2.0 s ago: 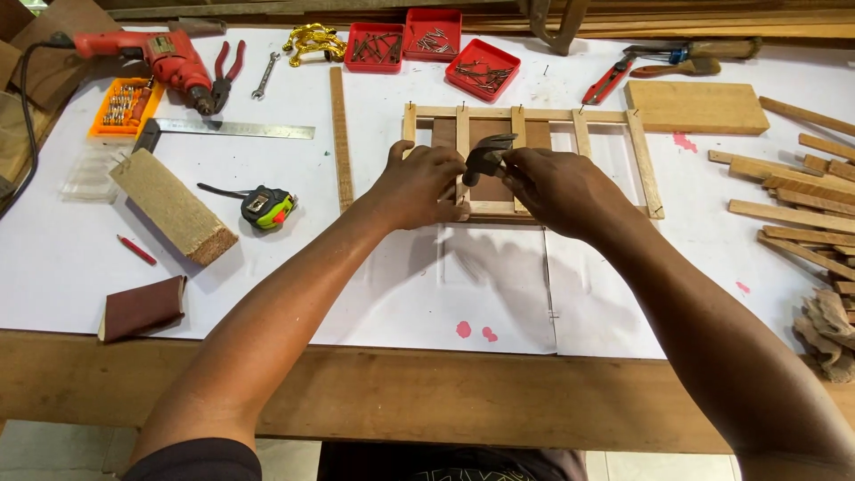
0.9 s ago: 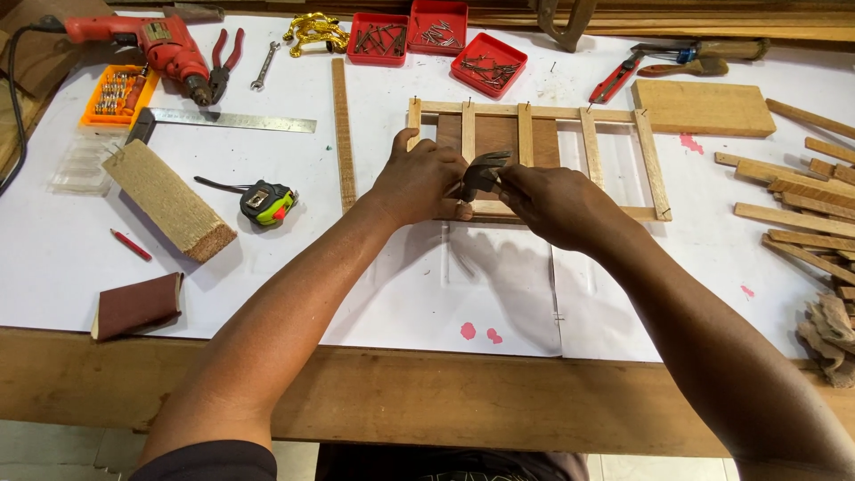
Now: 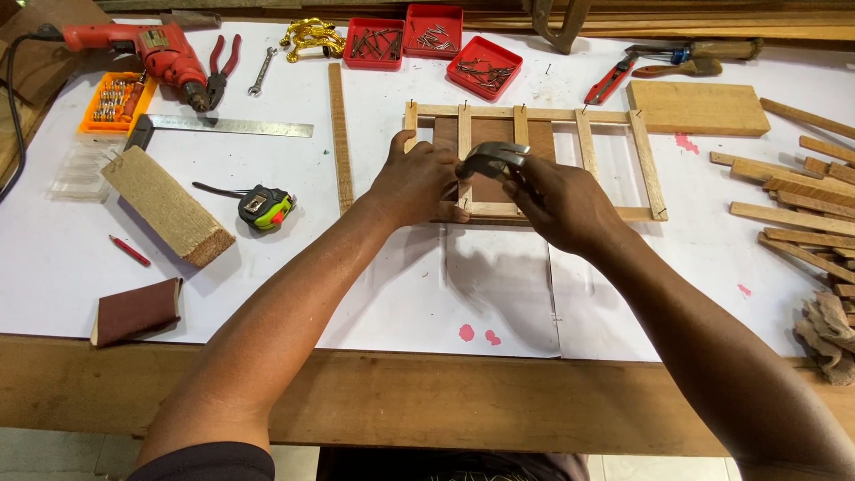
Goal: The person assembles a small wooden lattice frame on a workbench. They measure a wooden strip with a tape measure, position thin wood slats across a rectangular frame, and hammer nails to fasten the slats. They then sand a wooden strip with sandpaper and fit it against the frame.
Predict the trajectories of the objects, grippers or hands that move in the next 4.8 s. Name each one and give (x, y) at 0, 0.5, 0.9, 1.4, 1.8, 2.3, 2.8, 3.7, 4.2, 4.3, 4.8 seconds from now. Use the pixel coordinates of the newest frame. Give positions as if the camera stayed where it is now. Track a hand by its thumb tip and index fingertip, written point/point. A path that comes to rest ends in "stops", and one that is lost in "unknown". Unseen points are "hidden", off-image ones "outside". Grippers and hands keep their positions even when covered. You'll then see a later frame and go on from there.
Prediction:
claw hammer with wooden handle: (504, 166) (492, 185) (494, 187) (508, 164) (494, 186) (492, 187) (495, 188) (669, 186) (759, 258) (761, 258) (752, 255)
wooden lattice frame: (528, 160) (526, 160) (527, 160) (526, 161) (526, 162) (526, 161) (528, 160) (504, 167) stops
left hand: (469, 230)/(457, 196) (468, 230)/(460, 195) (467, 229)/(461, 192) (467, 230)/(454, 195) (466, 230)/(457, 195) (467, 230)/(462, 195) (467, 231)/(463, 191) (638, 213)/(665, 135) (718, 213)/(755, 173) (721, 214)/(759, 181) (725, 205)/(738, 166)
right hand: (508, 188)/(509, 169) (499, 204)/(509, 192) (501, 208)/(508, 191) (511, 189)/(519, 173) (499, 202)/(505, 187) (499, 205)/(501, 188) (500, 208)/(505, 189) (664, 195)/(669, 181) (739, 227)/(760, 216) (743, 228)/(762, 218) (736, 199)/(751, 185)

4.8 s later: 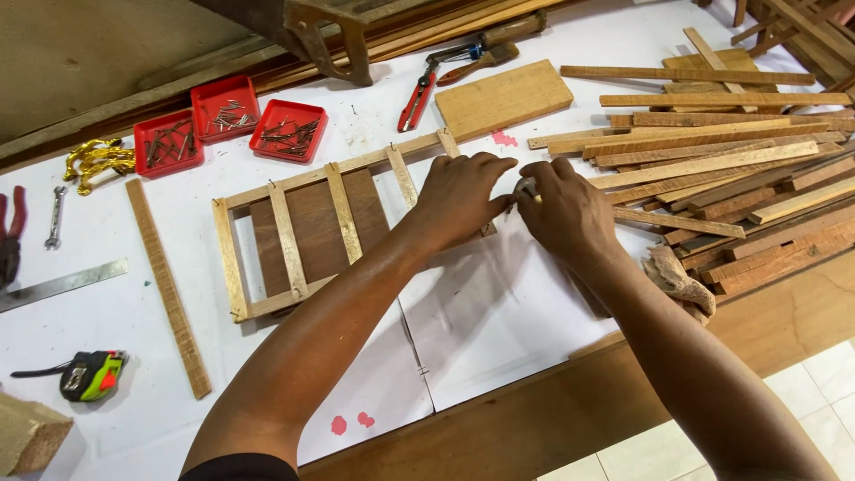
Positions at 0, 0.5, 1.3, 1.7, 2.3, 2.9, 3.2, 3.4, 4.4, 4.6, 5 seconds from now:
wooden lattice frame: (345, 216) (345, 217) (312, 220) (308, 221) (306, 221) (298, 223) (290, 228) stops
left hand: (512, 205)/(512, 163) (353, 232)/(313, 204) (308, 233)/(279, 210) (303, 287)/(295, 256) (308, 286)/(300, 273) (304, 288)/(296, 275) (291, 276)/(281, 259) (273, 229)/(264, 212) (264, 129)/(264, 128) (263, 131)/(266, 129) (264, 132)/(256, 128)
right hand: (520, 195)/(531, 176) (391, 231)/(399, 198) (345, 235)/(351, 202) (317, 281)/(316, 259) (318, 278)/(325, 269) (314, 282)/(322, 272) (306, 264)/(310, 247) (297, 209)/(299, 198) (290, 129)/(300, 124) (290, 119)/(301, 115) (272, 114)/(278, 113)

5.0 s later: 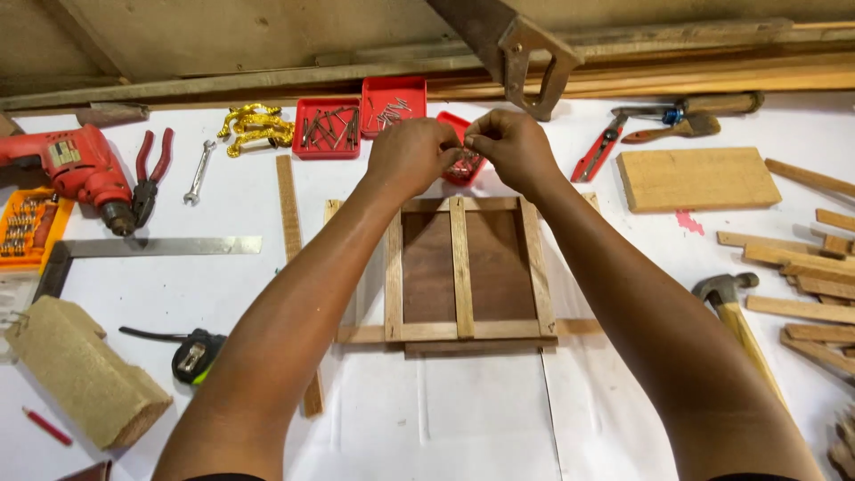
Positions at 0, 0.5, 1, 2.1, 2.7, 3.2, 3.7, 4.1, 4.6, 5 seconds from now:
claw hammer with wooden handle: (743, 337) (743, 337) (743, 337) (743, 337) (743, 337) (728, 352) (719, 325) (646, 278) (529, 283) (516, 298)
small metal nail: (466, 144) (472, 281) (464, 314) (463, 314) (470, 325) (476, 335) (476, 335) (476, 335) (476, 335) (467, 326)
left hand: (458, 156)/(449, 149) (465, 308)/(463, 268) (465, 334)/(459, 309) (462, 336)/(454, 310) (625, 329)/(622, 288) (724, 362)/(723, 335) (703, 310)/(724, 292) (649, 290)/(648, 273) (469, 341)/(466, 296) (468, 342)/(460, 322)
right hand: (470, 140)/(473, 139) (480, 286)/(481, 279) (476, 311)/(482, 306) (476, 317)/(471, 305) (647, 315)/(647, 292) (757, 371)/(765, 346) (769, 361)/(771, 336) (686, 332)/(689, 293) (544, 334)/(541, 301) (532, 349)/(525, 317)

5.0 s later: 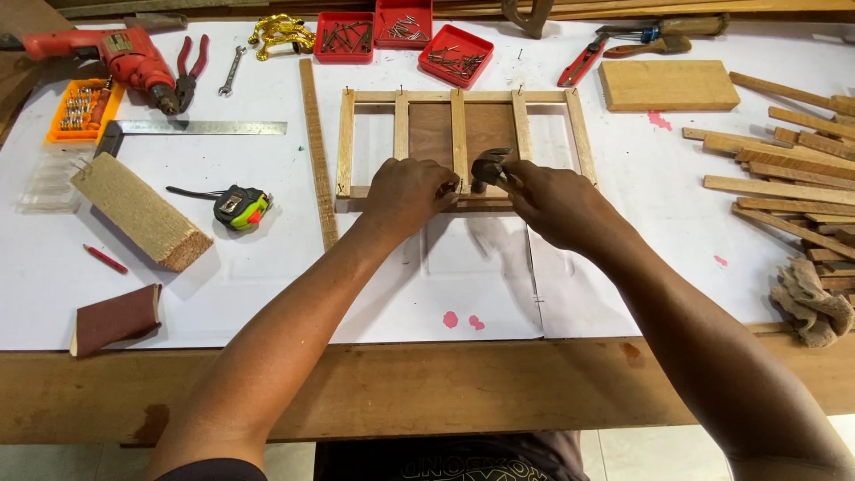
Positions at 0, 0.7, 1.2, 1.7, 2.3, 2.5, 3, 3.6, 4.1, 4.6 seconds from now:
claw hammer with wooden handle: (502, 175) (489, 164) (487, 165) (498, 139) (494, 134) (484, 166) (496, 137) (495, 142) (488, 155) (493, 161)
right hand: (510, 190)/(506, 171) (503, 186)/(503, 170) (503, 192)/(498, 164) (505, 168)/(505, 138) (503, 164)/(503, 135) (497, 193)/(497, 170) (504, 168)/(503, 135) (502, 171)/(504, 145) (498, 178)/(499, 161) (507, 186)/(506, 159)

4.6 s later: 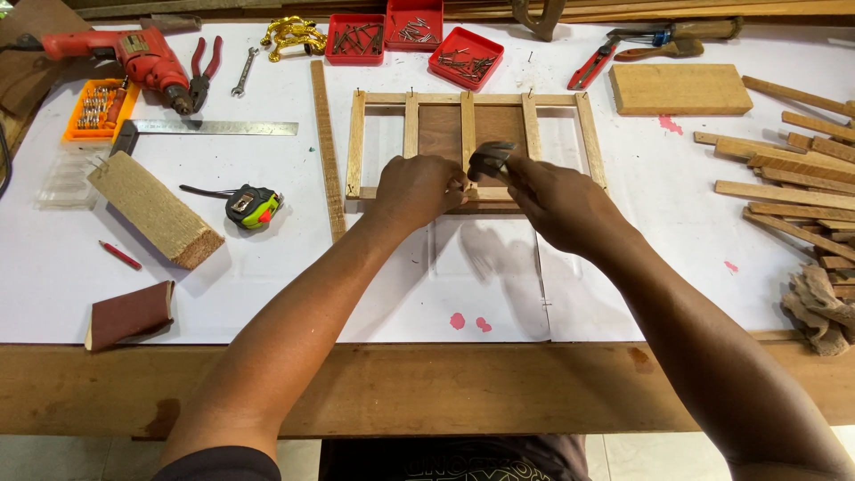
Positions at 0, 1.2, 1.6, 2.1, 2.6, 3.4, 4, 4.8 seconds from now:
claw hammer with wooden handle: (498, 164) (696, 249) (709, 256) stops
wooden lattice frame: (470, 147) (478, 152) (478, 152) (474, 160) (467, 155) (469, 164) stops
left hand: (464, 199)/(457, 186) (669, 226)/(676, 185) (558, 207)/(560, 168) (474, 216)/(474, 195) (469, 208)/(470, 188) (469, 226)/(469, 207) stops
right hand: (512, 189)/(511, 163) (701, 234)/(707, 204) (602, 206)/(602, 171) (508, 216)/(502, 202) (504, 204)/(498, 191) (506, 219)/(498, 206) (511, 226)/(508, 211) (533, 231)/(529, 190)

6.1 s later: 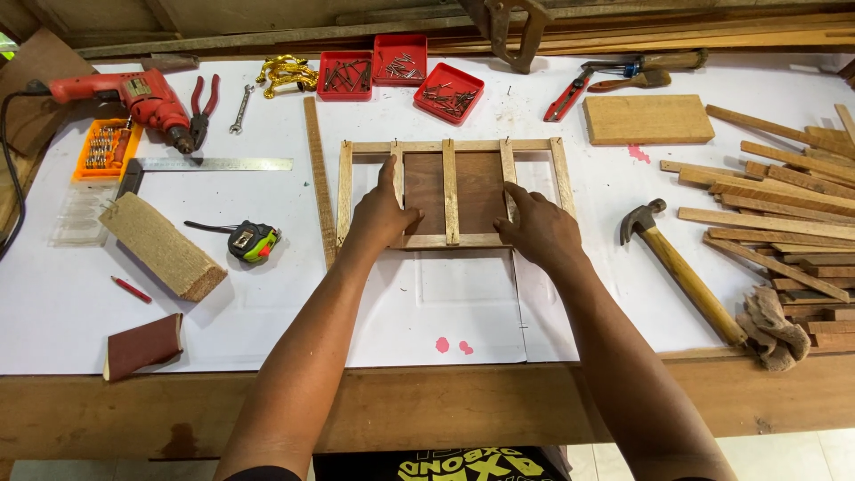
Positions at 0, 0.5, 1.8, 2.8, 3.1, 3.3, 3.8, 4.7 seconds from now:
wooden lattice frame: (452, 192) (466, 215) stops
dark brown plywood board: (462, 195) (477, 219) (476, 220) stops
long thin wooden strip: (321, 188) (321, 188) (321, 188) (321, 188) (321, 188) (321, 188) (321, 188) (303, 194)
left hand: (423, 215)/(388, 156) (426, 234)/(404, 184) (429, 233)/(403, 188) (424, 228)/(407, 187) (423, 226)/(408, 188) (423, 228)/(404, 187) (374, 226)/(346, 190) (314, 231)/(305, 216)
right hand: (497, 225)/(509, 185) (515, 244)/(527, 205) (516, 235)/(525, 201) (513, 235)/(524, 203) (513, 234)/(523, 203) (511, 234)/(523, 204) (427, 238)/(430, 204) (310, 220)/(308, 209)

